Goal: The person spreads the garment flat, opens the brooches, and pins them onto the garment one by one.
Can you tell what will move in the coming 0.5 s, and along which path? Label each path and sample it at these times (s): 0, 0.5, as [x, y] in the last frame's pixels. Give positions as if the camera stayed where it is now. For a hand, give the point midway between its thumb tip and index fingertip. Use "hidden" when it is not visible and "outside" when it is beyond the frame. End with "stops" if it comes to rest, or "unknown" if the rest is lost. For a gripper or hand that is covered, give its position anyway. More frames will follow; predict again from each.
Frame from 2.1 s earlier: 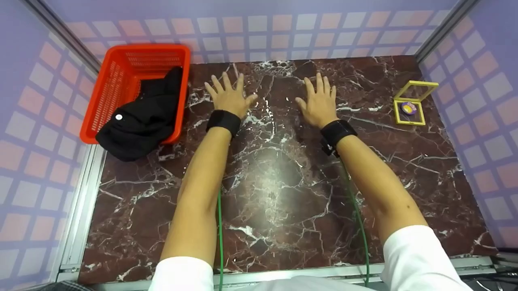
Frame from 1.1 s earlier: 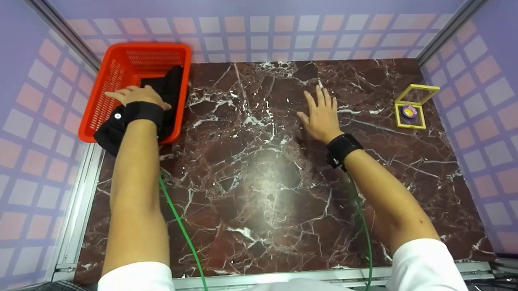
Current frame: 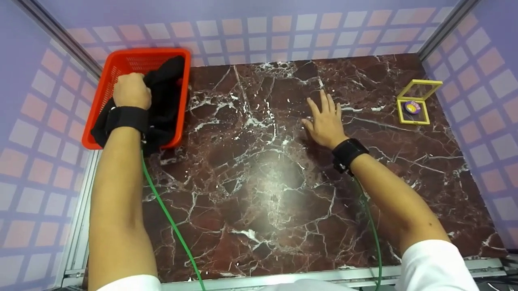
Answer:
black button-up shirt: [152, 107] [157, 96]
left hand: [142, 82] [150, 57]

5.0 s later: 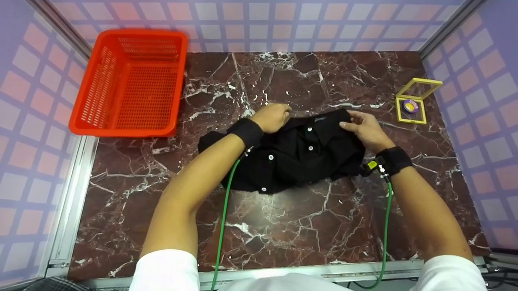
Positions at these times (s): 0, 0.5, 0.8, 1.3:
black button-up shirt: [290, 154] [291, 151] [291, 151] [288, 142]
left hand: [288, 108] [288, 107] [289, 110] [275, 94]
right hand: [337, 114] [335, 110] [335, 108] [329, 103]

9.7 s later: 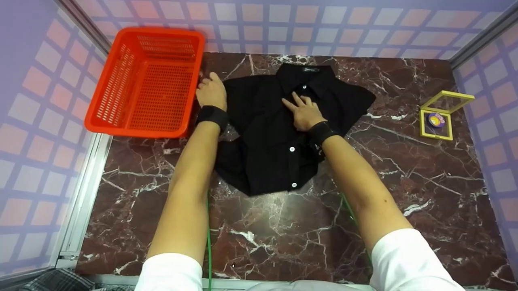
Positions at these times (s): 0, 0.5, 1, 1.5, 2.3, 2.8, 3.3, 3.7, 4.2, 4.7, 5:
left hand: [210, 78] [215, 75] [209, 66] [219, 79] [219, 87] [282, 92] [314, 106] [316, 110] [315, 112] unknown
right hand: [287, 107] [292, 106] [291, 106] [291, 106] [290, 106] [307, 95] [356, 87] [367, 91] [368, 99] [368, 107] [372, 104]

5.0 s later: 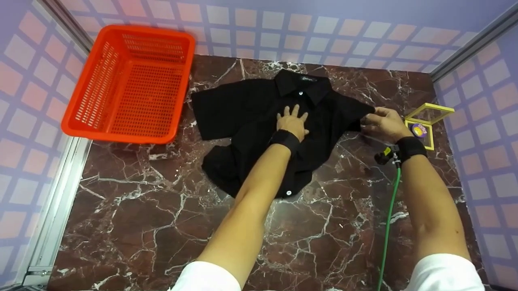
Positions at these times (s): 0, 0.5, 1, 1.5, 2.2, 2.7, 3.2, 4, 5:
right hand: [361, 113] [365, 112] [371, 123] [382, 131] [396, 117] [393, 118] [380, 135] [369, 139] [394, 144]

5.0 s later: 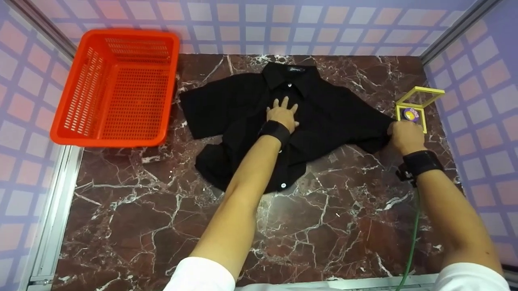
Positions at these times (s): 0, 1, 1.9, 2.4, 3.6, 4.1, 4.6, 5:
right hand: [386, 130] [324, 103] [304, 97] [257, 118] unknown

